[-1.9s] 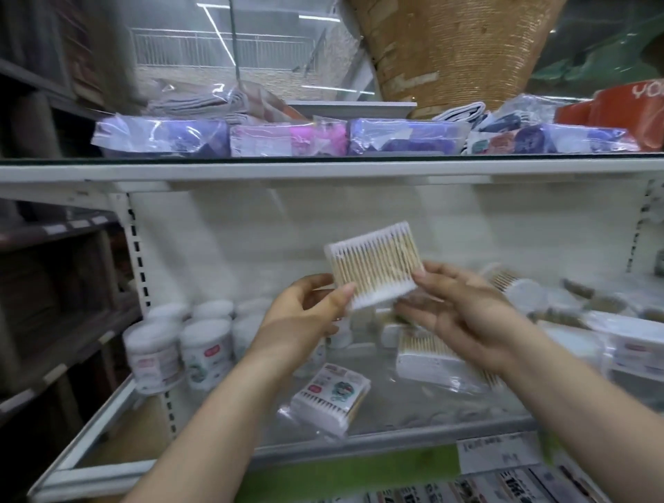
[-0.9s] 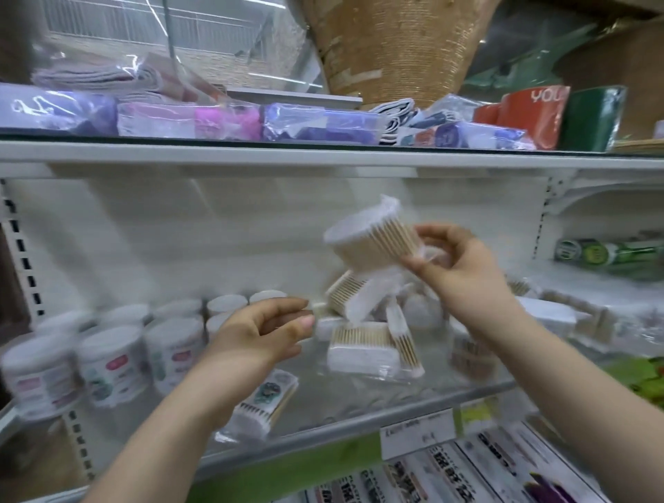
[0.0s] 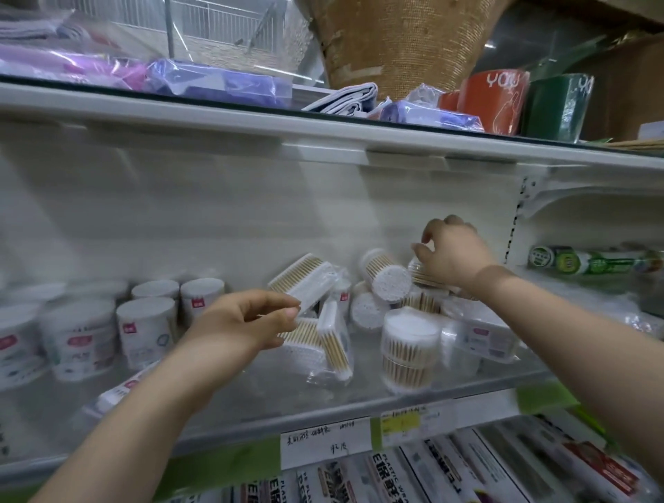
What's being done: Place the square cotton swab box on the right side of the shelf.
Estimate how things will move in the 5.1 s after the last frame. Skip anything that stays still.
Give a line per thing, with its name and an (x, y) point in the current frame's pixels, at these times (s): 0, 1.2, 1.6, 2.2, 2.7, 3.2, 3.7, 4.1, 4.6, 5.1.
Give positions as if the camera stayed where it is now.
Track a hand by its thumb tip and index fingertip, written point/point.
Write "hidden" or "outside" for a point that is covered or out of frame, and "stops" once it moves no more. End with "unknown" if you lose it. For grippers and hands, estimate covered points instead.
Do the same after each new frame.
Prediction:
round cotton swab tub with green cartoon label: (386, 275) (319, 242) (213, 290) (105, 308) outside outside outside outside outside outside
left hand: (296, 308)/(302, 304) (272, 287)/(270, 267) (199, 339)/(194, 287) (80, 385)/(82, 298) outside outside outside outside outside outside
right hand: (414, 243)/(427, 238) (334, 253)/(315, 245) (249, 298)/(220, 288) (153, 328)/(143, 319) (52, 336)/(37, 323) outside outside outside outside outside

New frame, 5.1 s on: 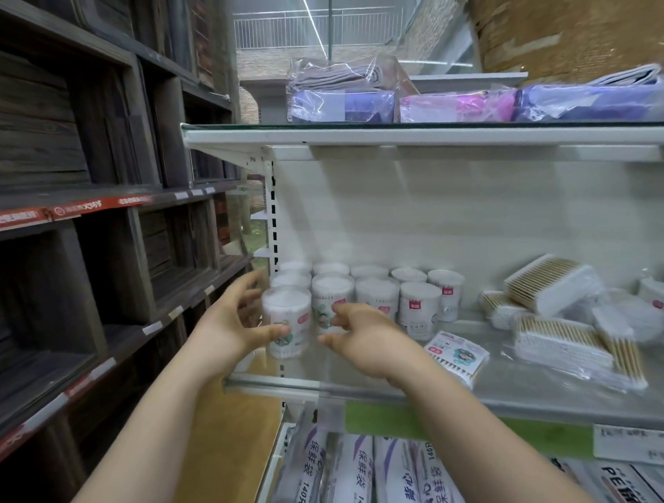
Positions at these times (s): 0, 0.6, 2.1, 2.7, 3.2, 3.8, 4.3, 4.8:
round cotton swab tub with green cartoon label: outside outside (565, 285) (456, 261) (421, 273) (347, 317) (335, 328) (340, 325)
left hand: (290, 327)/(269, 268) (534, 312)/(530, 284) (586, 326)/(570, 259) (470, 269)/(464, 264) (407, 266)/(443, 278) (309, 301)/(302, 268) (299, 315)/(294, 286) (314, 308)/(304, 288)
right hand: (317, 329)/(328, 304) (521, 298)/(503, 288) (535, 253)/(575, 256) (488, 251)/(475, 241) (445, 266)/(432, 240) (343, 317)/(349, 287) (331, 331)/(337, 307) (352, 327)/(349, 276)

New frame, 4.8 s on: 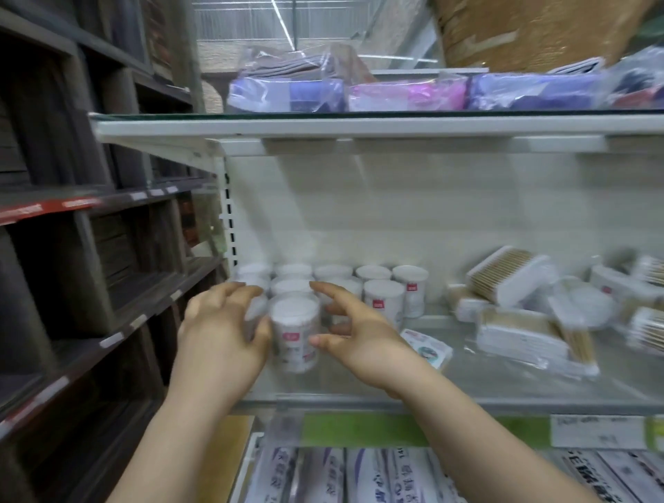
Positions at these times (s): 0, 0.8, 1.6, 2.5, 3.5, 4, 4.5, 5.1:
round cotton swab tub with green cartoon label: (587, 303) (587, 303) (580, 278) (471, 284) (386, 294) (347, 313) (346, 334) (368, 328)
left hand: (266, 316)/(257, 294) (431, 318)/(419, 308) (412, 318)/(409, 316) (409, 294)/(409, 264) (388, 314)/(362, 279) (299, 324)/(308, 293) (298, 327)/(309, 292) (369, 336)/(379, 286)
right hand: (308, 333)/(303, 280) (598, 224)/(594, 229) (549, 278)/(589, 264) (466, 247)/(459, 259) (392, 278)/(380, 255) (352, 303)/(357, 270) (348, 335)/(351, 296) (406, 366)/(394, 336)

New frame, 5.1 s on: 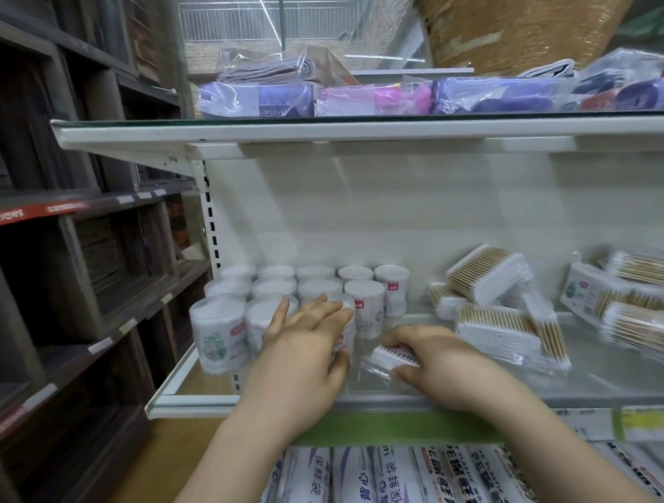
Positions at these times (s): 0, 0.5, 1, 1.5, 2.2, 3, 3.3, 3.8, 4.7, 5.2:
round cotton swab tub with green cartoon label: (340, 328) (342, 334) hidden hidden hidden (325, 314) stops
flat labelled bag of cotton swabs: (397, 359) (458, 360) (489, 358) stops
small white swab tub with red logo: hidden (529, 285) (523, 283) (518, 281) (562, 239) (425, 286) (432, 282) (438, 285) (429, 253) (420, 278)
left hand: (347, 335)/(358, 285) (338, 339)/(340, 321) (381, 313)/(364, 309) (368, 305)/(365, 293) (405, 295)/(402, 285) (444, 316)/(437, 270) (432, 312)/(435, 275) (437, 316)/(435, 268) (430, 280)/(420, 237) (397, 273)/(390, 238)
right hand: (387, 364)/(376, 335) (451, 362)/(440, 337) (501, 299)/(493, 281) (516, 290)/(519, 231) (549, 237)/(563, 204) (434, 245)/(415, 262) (452, 241)/(423, 253) (483, 242)/(434, 244) (456, 249)/(432, 221) (425, 274)/(423, 250)

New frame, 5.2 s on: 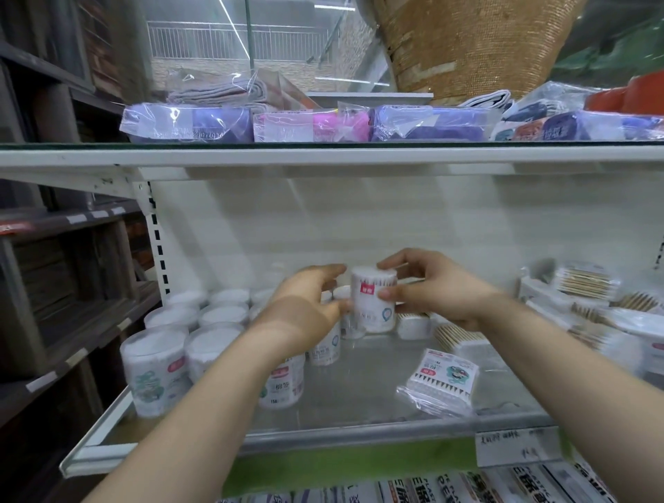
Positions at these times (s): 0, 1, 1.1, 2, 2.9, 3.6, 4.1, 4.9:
flat labelled bag of cotton swabs: (443, 381) (443, 381) (443, 381) (453, 378) (464, 377) (527, 376) (524, 380) (524, 380)
small white swab tub with red logo: (373, 300) (362, 328) stops
round cotton swab tub with green cartoon label: (610, 347) (610, 347) (610, 347) (610, 347) (610, 347) (590, 334) (572, 318) (551, 317)
left hand: (349, 296)/(344, 259) (334, 304)/(343, 285) (332, 302)/(343, 285) (447, 386)/(443, 351) (457, 379)/(445, 352) (520, 379)/(499, 347) (551, 364)/(509, 308) (570, 369)/(548, 333)
right hand: (379, 296)/(377, 271) (370, 331)/(366, 296) (382, 307)/(381, 274) (459, 406)/(452, 354) (470, 380)/(467, 360) (583, 349)/(608, 304) (590, 284)/(580, 289) (612, 293)/(559, 271)

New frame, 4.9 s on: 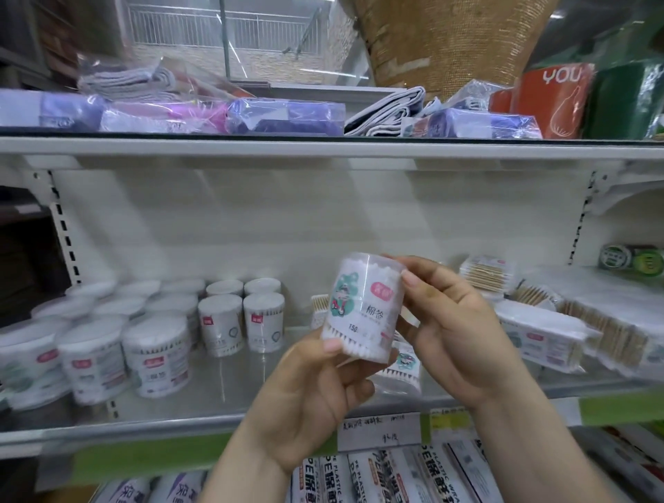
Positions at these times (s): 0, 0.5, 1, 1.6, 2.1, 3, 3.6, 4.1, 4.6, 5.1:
round cotton swab tub with green cartoon label: (29, 363) (29, 363) (29, 363) (29, 363) (29, 363) (29, 363) (17, 354) outside stops
round cotton swab tub with green cartoon label: (94, 359) (94, 359) (94, 359) (94, 359) (94, 359) (81, 365) (62, 370) (62, 370) (62, 370) hidden
round cotton swab tub with green cartoon label: (158, 354) (158, 354) (158, 354) (158, 354) (158, 354) (158, 354) (158, 354) (131, 361) (113, 363) (114, 367)
round cotton swab tub with green cartoon label: (364, 307) (301, 317) (158, 322) outside outside outside outside outside outside (50, 352)
left hand: (359, 356)/(384, 323) (301, 345)/(330, 327) (154, 351)/(186, 336) outside outside outside outside outside outside (52, 387)/(53, 331)
right hand: (406, 284)/(391, 264) (353, 301)/(343, 276) (173, 314)/(189, 276) outside outside (31, 360)/(43, 302) (70, 357)/(43, 321) (147, 354)/(147, 301) (142, 362)/(147, 299) (217, 289)/(224, 265)

